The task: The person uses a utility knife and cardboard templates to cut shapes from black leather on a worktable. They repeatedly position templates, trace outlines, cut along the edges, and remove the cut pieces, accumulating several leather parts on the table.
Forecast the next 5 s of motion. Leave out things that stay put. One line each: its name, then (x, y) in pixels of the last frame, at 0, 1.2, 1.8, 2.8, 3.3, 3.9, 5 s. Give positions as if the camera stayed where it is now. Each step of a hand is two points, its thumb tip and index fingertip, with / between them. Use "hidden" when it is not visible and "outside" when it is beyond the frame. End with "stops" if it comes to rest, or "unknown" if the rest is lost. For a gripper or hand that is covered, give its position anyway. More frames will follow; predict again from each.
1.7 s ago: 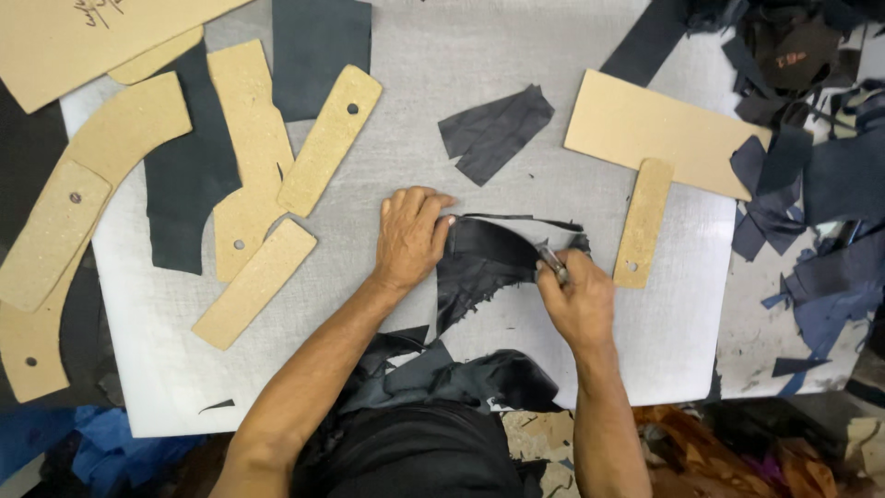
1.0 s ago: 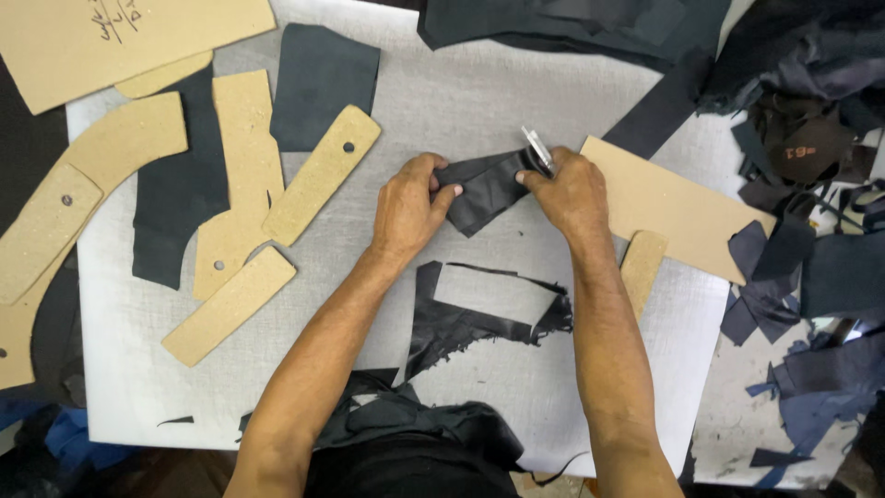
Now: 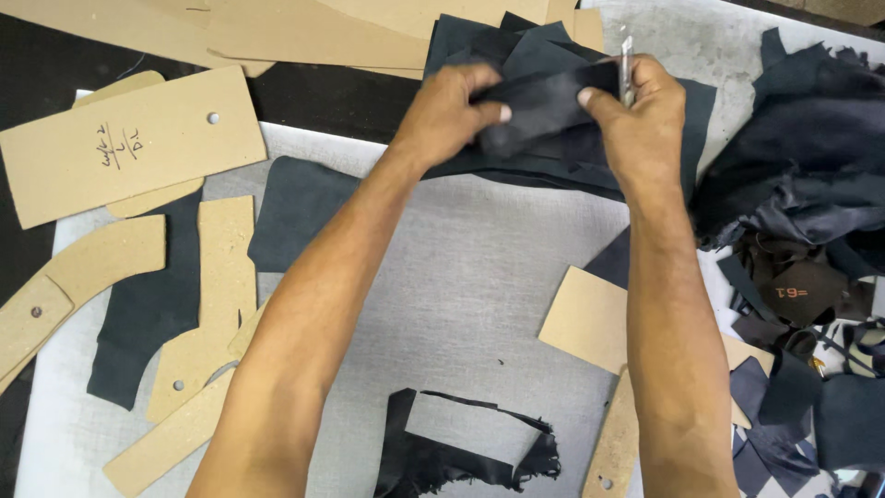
metal utility knife: (626, 69) (490, 411) (596, 449) hidden outside (615, 493) (554, 431)
large ragged black leather piece: (436, 459) (377, 482) (392, 451) (374, 426) (464, 477) (463, 478) (417, 417)
left hand: (508, 114)/(508, 84) (193, 453)/(184, 432) (313, 480)/(309, 442) unknown
right hand: (582, 92)/(595, 75) (487, 414)/(509, 413) (575, 443)/(589, 442) (582, 458)/(557, 469) outside (586, 481)/(601, 482) (518, 435)/(540, 425)

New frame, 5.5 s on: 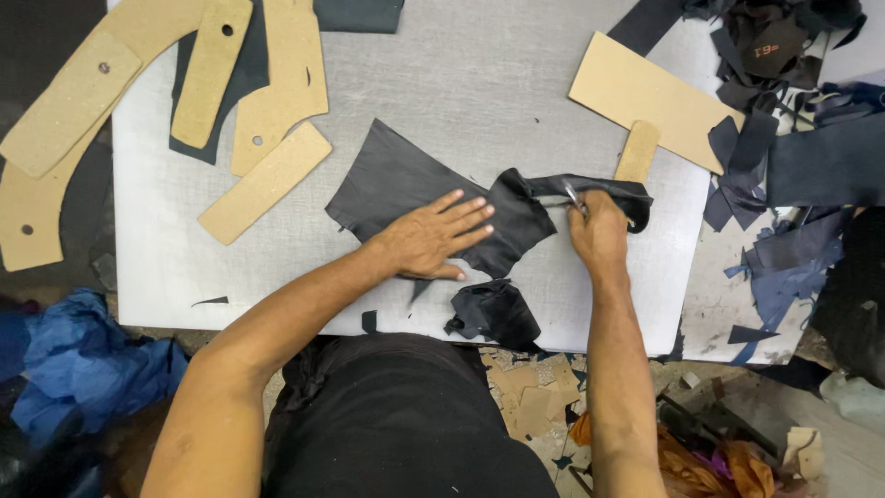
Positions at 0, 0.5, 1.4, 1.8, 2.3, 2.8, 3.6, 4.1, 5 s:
metal utility knife: (575, 198) (586, 152) (548, 342) (651, 283) (638, 270) (598, 272) (551, 403) (650, 259) (647, 266)
small ragged black leather scrap: (494, 314) (494, 314) (499, 312) (583, 294) (589, 294) (591, 293) (523, 380) (611, 305) (594, 291)
left hand: (471, 282)/(493, 226) (507, 266)/(528, 215) (476, 310)/(469, 281) (487, 273)/(489, 273) (514, 259)/(510, 241) (529, 269)/(527, 264) (485, 370)/(488, 363) (525, 262)/(520, 252) (534, 310)/(532, 265)
right hand: (577, 200)/(584, 195) (585, 164)/(598, 136) (525, 334)/(531, 342) (618, 294)/(622, 281) (623, 282)/(639, 275) (597, 288)/(612, 274) (550, 401)/(544, 389) (641, 278)/(658, 262) (629, 269)/(634, 271)

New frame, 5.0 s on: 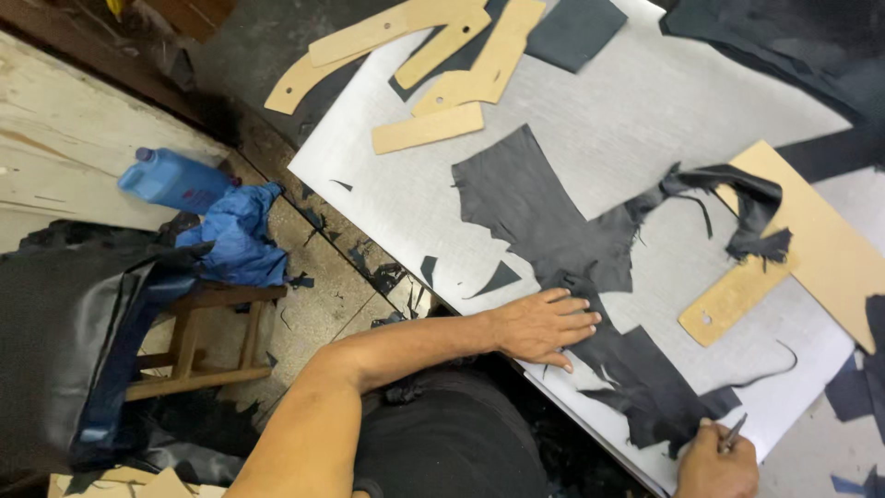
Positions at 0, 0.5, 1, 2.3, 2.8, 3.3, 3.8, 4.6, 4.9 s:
metal utility knife: (732, 434) (690, 475) outside (613, 338) (620, 339) (574, 302) (745, 405) (717, 444) (672, 443)
narrow cardboard template with hole: (442, 48) (453, 37) hidden (636, 380) (632, 380) (641, 387) (634, 380) (619, 375) (616, 372)
left hand: (571, 373)/(594, 331) (437, 70)/(429, 51) unknown
right hand: (706, 424)/(712, 432) (689, 432)/(697, 439) (641, 495)/outside (631, 364)/(624, 337) (615, 339)/(625, 318) (588, 310)/(593, 304) (734, 419)/(751, 391) (724, 471)/(716, 437) (664, 466)/(687, 450)

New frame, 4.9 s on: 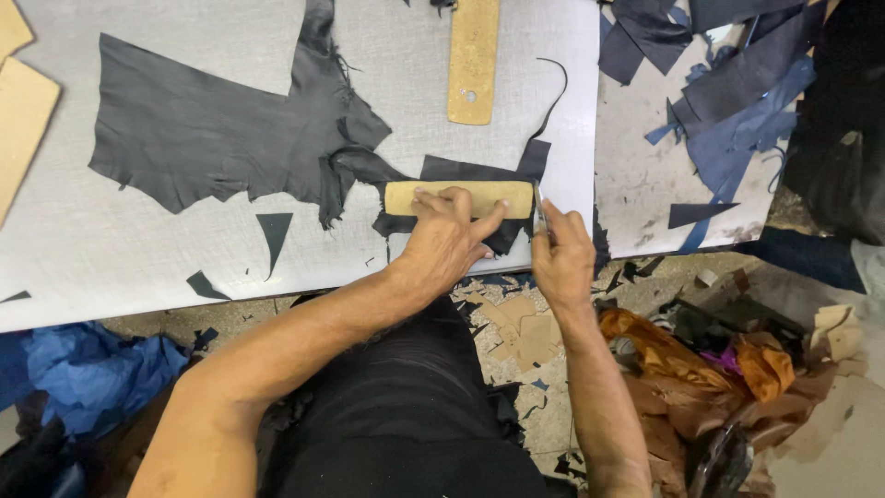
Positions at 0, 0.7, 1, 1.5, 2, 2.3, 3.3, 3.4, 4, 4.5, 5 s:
metal utility knife: (539, 212) (449, 251) (408, 226) (435, 225) (495, 223) (568, 232) (814, 86) (883, 10) (442, 177) (395, 88) (406, 191)
large ragged black leather piece: (235, 136) (235, 136) (235, 136) (235, 136) (235, 136) (235, 136) (235, 136) (235, 136) (235, 136) (245, 126) (220, 147)
small ragged black leather scrap: (470, 210) (470, 210) (470, 210) (470, 210) (470, 210) (470, 210) (506, 210) (510, 220) hidden hidden hidden
narrow cardboard template with hole: (459, 199) (475, 201) (483, 201) (483, 204) (475, 204) (482, 209) (392, 28) stops
rectangular black leather strip: hidden hidden hidden hidden hidden hidden (663, 116) (747, 32) hidden hidden hidden
left hand: (485, 249)/(484, 197) (479, 201)/(471, 194) (488, 204)/(470, 190) (458, 204)/(500, 203) (453, 208)/(487, 196) (441, 204)/(470, 188) (508, 209)/(508, 196) (494, 229)/(499, 222) (204, 293)/(198, 283) (365, 227)/(374, 155) (95, 30)/outside
right hand: (546, 234)/(552, 207) (451, 273)/(456, 248) (405, 229)/(408, 207) (461, 240)/(443, 226) (516, 230)/(495, 218) (580, 239)/(578, 224) (752, 55)/(764, 62) outside (437, 185)/(448, 174) (388, 102)/(398, 92) (393, 195)/(401, 185)

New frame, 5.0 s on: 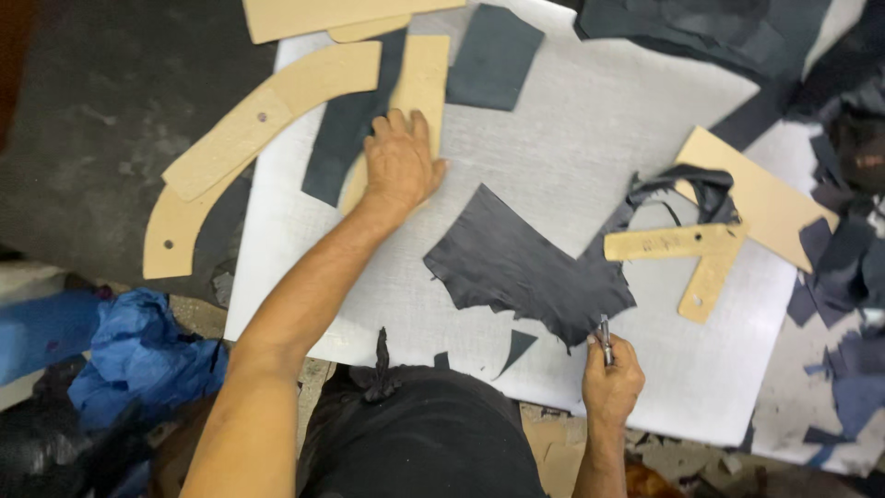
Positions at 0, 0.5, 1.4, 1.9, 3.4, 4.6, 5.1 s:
metal utility knife: (606, 342) (611, 389) (591, 341) (614, 297) (596, 330) (590, 332) (574, 342)
wide notched cardboard template: (412, 118) (560, 231) (534, 265) (526, 256) stops
left hand: (441, 159)/(412, 111) (483, 229)/(509, 222) (499, 272)/(494, 220) (553, 354)/(579, 312) (551, 366)/(573, 317) (553, 364)/(576, 316) (555, 363)/(580, 313)
right hand: (594, 340)/(600, 334) (599, 385)/(605, 381) (584, 333)/(602, 311) (609, 302)/(618, 308) (581, 325)/(586, 335) (591, 339)/(594, 339) (586, 344)/(594, 324)

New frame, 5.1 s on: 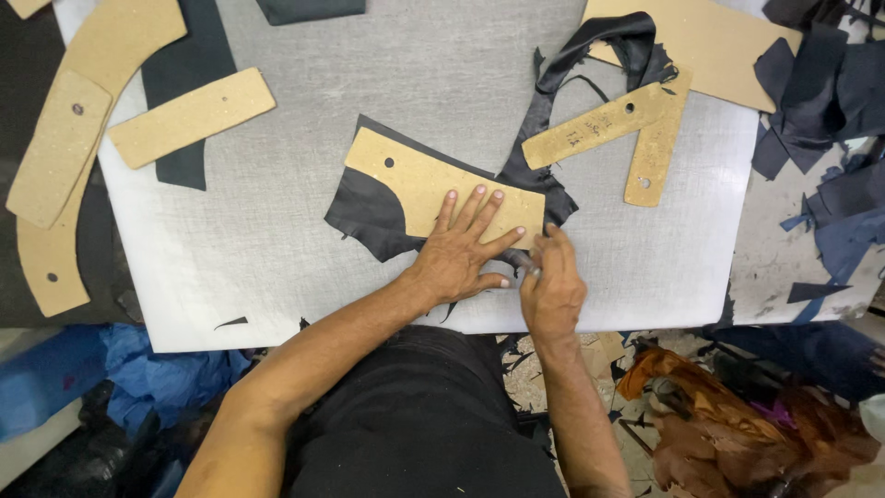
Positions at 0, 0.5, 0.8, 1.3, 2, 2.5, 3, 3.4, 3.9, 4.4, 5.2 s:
metal utility knife: (524, 260) (501, 270) (507, 267) (447, 150) (411, 113) (506, 180) (553, 211) (550, 289) (386, 181) (434, 215) (436, 238)
wide notched cardboard template: (444, 188) (449, 185) (459, 190) (464, 191) (466, 191) (447, 189) (441, 185) (444, 187) (476, 198) (476, 194) (465, 191)
left hand: (511, 286)/(526, 228) (499, 263)/(501, 205) (455, 214)/(419, 157) (470, 221)/(433, 158) (474, 228)/(432, 161) (462, 227)/(411, 156) (509, 244)/(535, 207) (513, 240)/(538, 208) (424, 148)/(415, 124) (415, 161)/(434, 166) (420, 205)/(468, 173)
right hand: (538, 258)/(540, 236) (512, 264)/(522, 231) (513, 257)/(524, 232) (481, 160)/(459, 143) (437, 114)/(411, 100) (538, 202)/(517, 178) (557, 234)/(559, 211) (553, 300)/(554, 277) (413, 204)/(398, 183) (445, 235)/(439, 211) (463, 259)/(441, 235)

